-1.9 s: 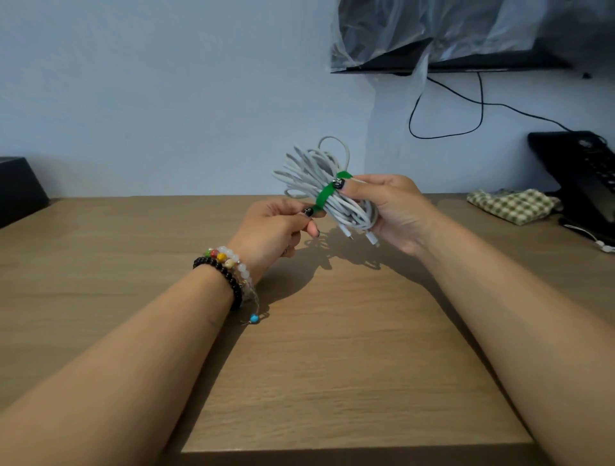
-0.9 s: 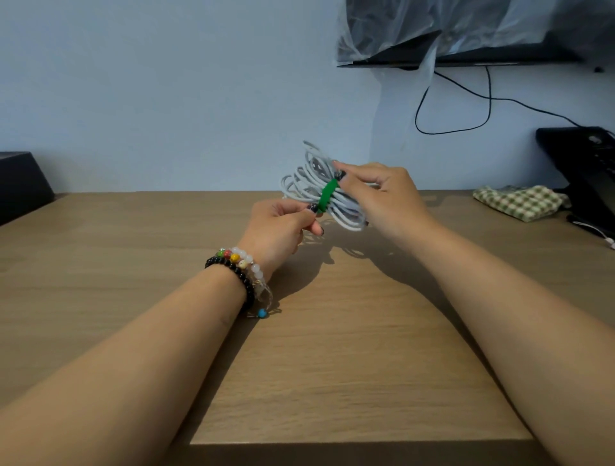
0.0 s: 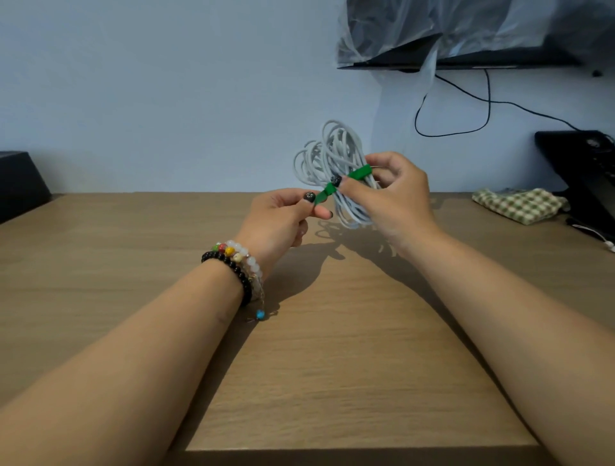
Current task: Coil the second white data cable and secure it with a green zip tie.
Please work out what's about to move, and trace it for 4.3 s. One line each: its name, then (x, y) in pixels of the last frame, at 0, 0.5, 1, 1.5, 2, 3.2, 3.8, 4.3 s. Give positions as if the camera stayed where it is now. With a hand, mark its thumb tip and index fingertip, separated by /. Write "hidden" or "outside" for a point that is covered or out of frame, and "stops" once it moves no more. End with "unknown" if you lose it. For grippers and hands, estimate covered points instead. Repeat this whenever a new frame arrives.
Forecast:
coiled white cable with green tie: (338, 175) (319, 184) (337, 203) (330, 226) (324, 254) (300, 266) (297, 243) (286, 213)
left hand: (306, 205)/(325, 204) (300, 206)/(314, 203) (302, 222)/(314, 226) (303, 245)/(321, 251) (286, 279)/(302, 277) (291, 288)/(301, 314) (303, 239)/(296, 280) (286, 211)/(295, 248)
right hand: (337, 180)/(359, 159) (334, 187)/(332, 171) (324, 222)/(323, 201) (317, 239)/(317, 218) (334, 258)/(339, 239) (315, 284)/(313, 246) (311, 260)/(304, 234) (296, 227)/(290, 204)

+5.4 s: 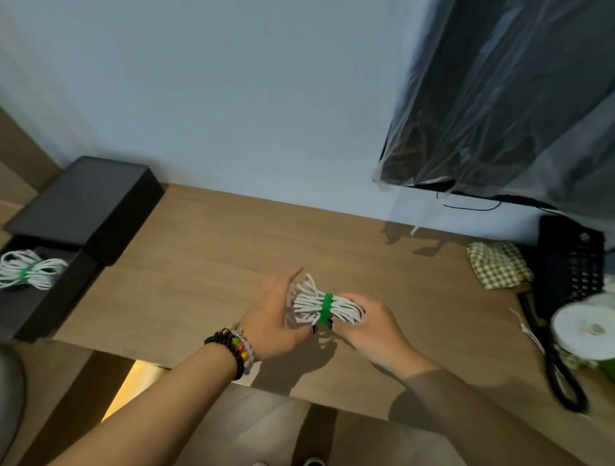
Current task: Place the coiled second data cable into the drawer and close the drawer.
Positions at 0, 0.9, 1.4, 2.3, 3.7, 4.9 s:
coiled white cable with green tie: (326, 308) (209, 285) (21, 330) outside outside (18, 279)
dark gray box drawer: (38, 288) (38, 288) (38, 288) (38, 288) (21, 294) (37, 282)
left hand: (316, 327)/(304, 264) (208, 300)/(205, 254) (19, 345)/(28, 301) outside outside/(8, 272) outside/(26, 255)
right hand: (328, 324)/(330, 300) (213, 325)/(205, 256) (18, 354)/(21, 308) outside outside/(27, 294) (7, 313)/(56, 280)

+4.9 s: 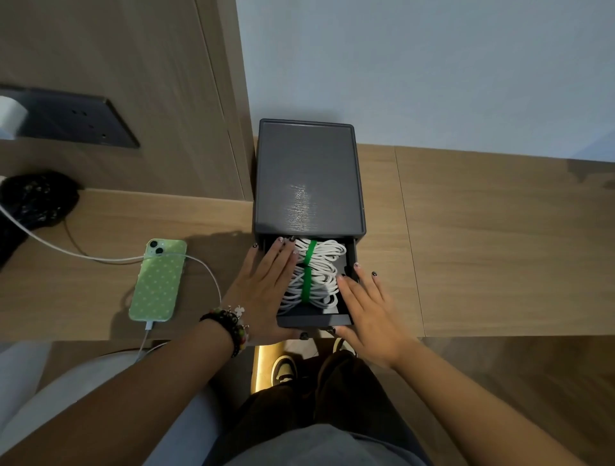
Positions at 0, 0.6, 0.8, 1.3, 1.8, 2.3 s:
coiled white cable with green tie: (307, 285) (308, 271) (308, 272) (308, 264) (307, 257) (310, 240)
dark gray box drawer: (309, 283) (310, 266) (310, 268) (309, 263) (308, 260) (312, 245)
left hand: (309, 333)/(290, 257) (307, 302)/(292, 230) (306, 304)/(312, 244) (302, 290)/(304, 241) (301, 284)/(298, 235) (302, 254)/(297, 216)
right hand: (331, 323)/(340, 277) (331, 298)/(340, 259) (333, 299)/(328, 253) (324, 286)/(328, 241) (325, 279)/(319, 245) (327, 250)/(329, 219)

